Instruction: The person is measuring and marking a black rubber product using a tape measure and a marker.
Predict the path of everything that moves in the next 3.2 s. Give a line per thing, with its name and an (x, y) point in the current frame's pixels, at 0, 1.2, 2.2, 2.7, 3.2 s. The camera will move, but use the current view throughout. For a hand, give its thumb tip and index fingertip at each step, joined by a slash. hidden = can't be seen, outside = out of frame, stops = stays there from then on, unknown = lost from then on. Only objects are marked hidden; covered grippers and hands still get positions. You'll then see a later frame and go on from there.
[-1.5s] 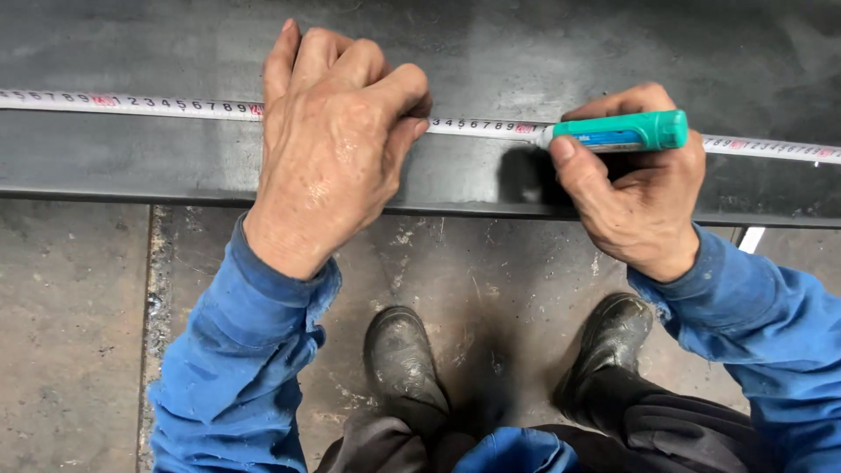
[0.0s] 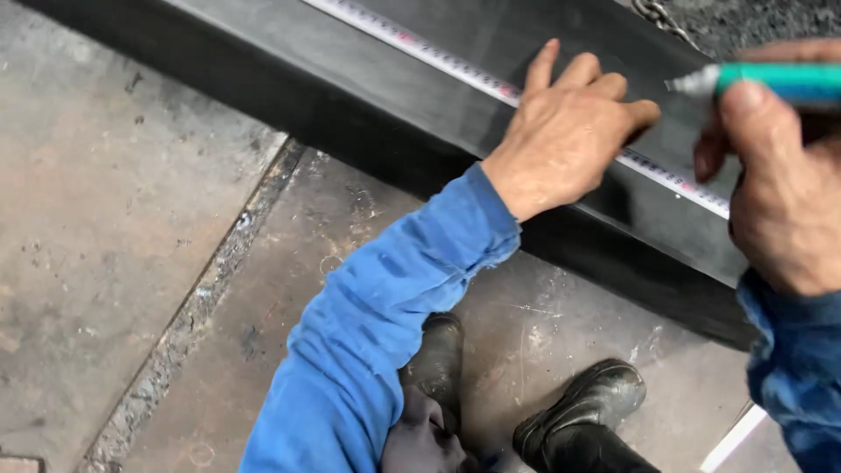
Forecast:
white tape measure: (473, 76) (367, 18) stops
green marker with white tip: (762, 81) (437, 19) (434, 27) stops
left hand: (607, 137)/(644, 121) (628, 124)/(647, 118) (574, 91)/(634, 91) (630, 157)/(644, 105) (575, 99)/(623, 104)
right hand: (729, 100)/(744, 96) (408, 38)/(424, 25) (406, 46)/(422, 31) stops

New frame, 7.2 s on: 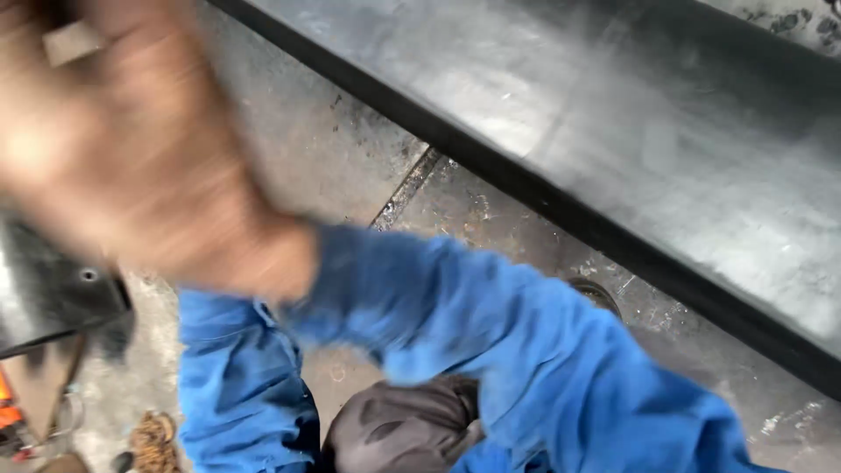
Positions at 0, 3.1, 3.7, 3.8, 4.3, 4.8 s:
white tape measure: hidden hidden (724, 236) (730, 225) (780, 142) (771, 183)
green marker with white tip: hidden hidden (535, 214) (534, 209) (530, 145) (541, 179)

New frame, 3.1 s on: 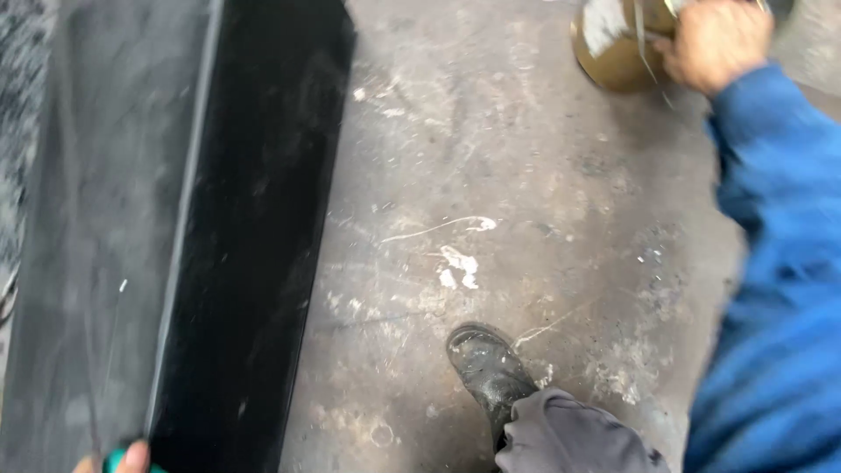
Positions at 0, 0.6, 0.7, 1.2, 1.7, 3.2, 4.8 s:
white tape measure: hidden (124, 305) (116, 303) (83, 272) (85, 283) outside hidden
metal calipers: hidden (613, 169) (631, 166) (634, 183) (649, 165) outside outside
open yellow tin can: (650, 37) (591, 124) (592, 127) (609, 154) (582, 154) hidden hidden
right hand: (658, 47)/(694, 35) (622, 185)/(629, 160) (617, 185)/(627, 160) (615, 192)/(621, 188) (704, 189)/(689, 179) outside outside

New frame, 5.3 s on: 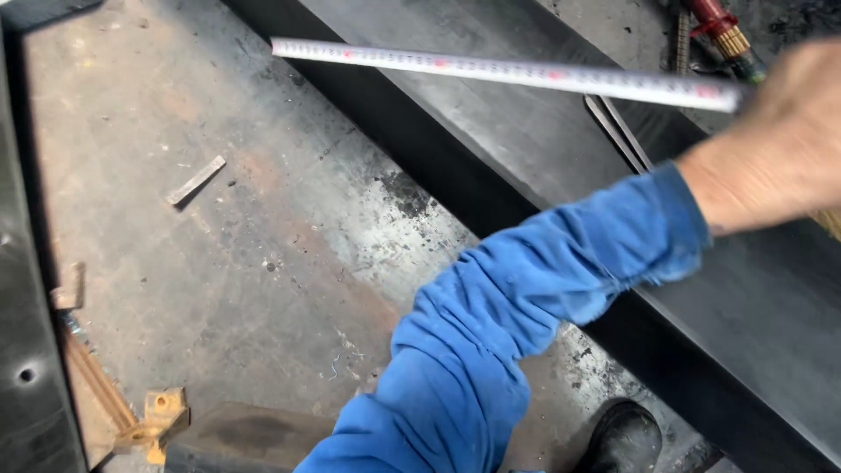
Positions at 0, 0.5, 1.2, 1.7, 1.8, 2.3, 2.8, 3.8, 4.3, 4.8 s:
white tape measure: (506, 71) (622, 187) (803, 368) (785, 355) (779, 355) (780, 355) (778, 352) (681, 271) (685, 275) (730, 316)
left hand: outside (788, 282)/(830, 279) (655, 252)/(659, 242) (640, 240)/(638, 230) (644, 243)/(642, 232) (639, 238)/(635, 225) (640, 235)/(636, 224) (617, 210)/(614, 206) (614, 215)/(616, 207) (612, 220)/(614, 211)

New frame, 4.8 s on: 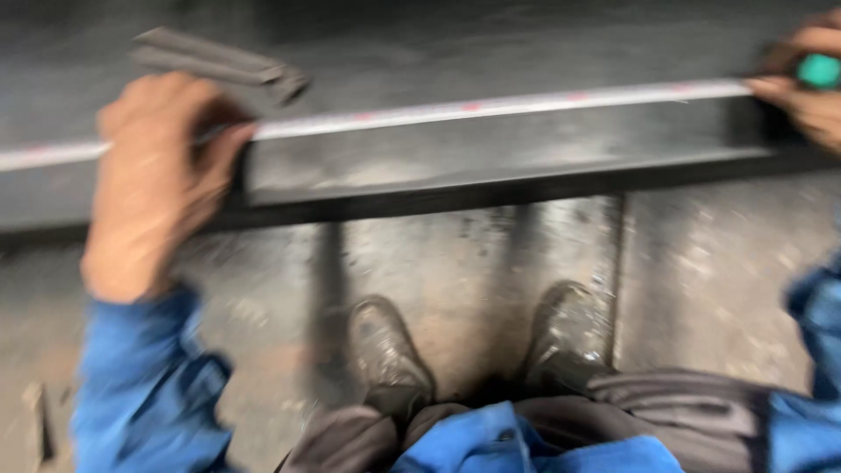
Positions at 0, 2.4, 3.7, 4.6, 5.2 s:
white tape measure: (447, 112) (311, 143) (303, 152) (310, 153) (271, 150)
green marker with white tip: (819, 71) (472, 107) (411, 135) (421, 119) (434, 122)
left hand: (252, 138)/(238, 130) (246, 147)/(239, 147) (249, 156)/(235, 154) (256, 157)/(240, 144) (176, 162)/(151, 147)
right hand: (756, 91)/(771, 79) (559, 88)/(581, 75) (376, 142)/(400, 133) (415, 136)/(399, 121) (408, 139)/(405, 124)

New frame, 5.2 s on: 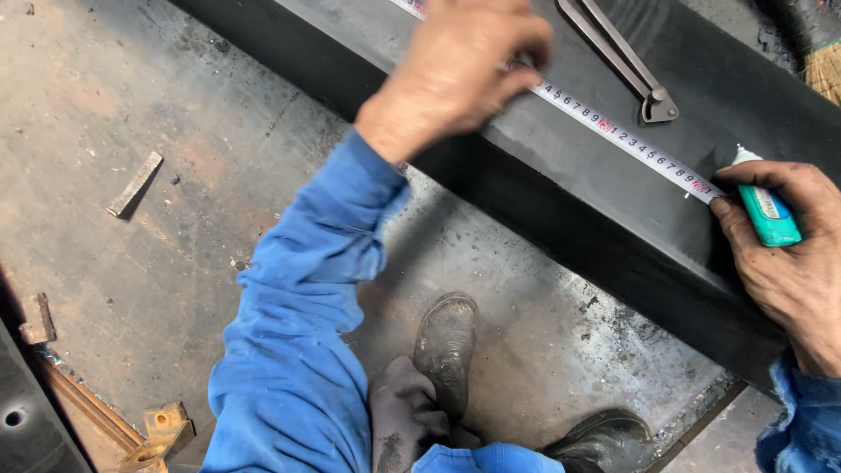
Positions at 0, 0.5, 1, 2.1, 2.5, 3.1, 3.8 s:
white tape measure: (605, 126) (524, 76) (535, 81) (570, 108) (590, 121) (660, 172) (537, 84)
green marker with white tip: (765, 206) (770, 211) (770, 209) (754, 208) (765, 211) (721, 199) (749, 211)
right hand: (713, 201)/(729, 188) (737, 210)/(729, 203) (725, 206)/(734, 194) (712, 208)/(724, 178) (718, 205)/(730, 178) (711, 217)/(714, 180) (714, 208)/(717, 198)

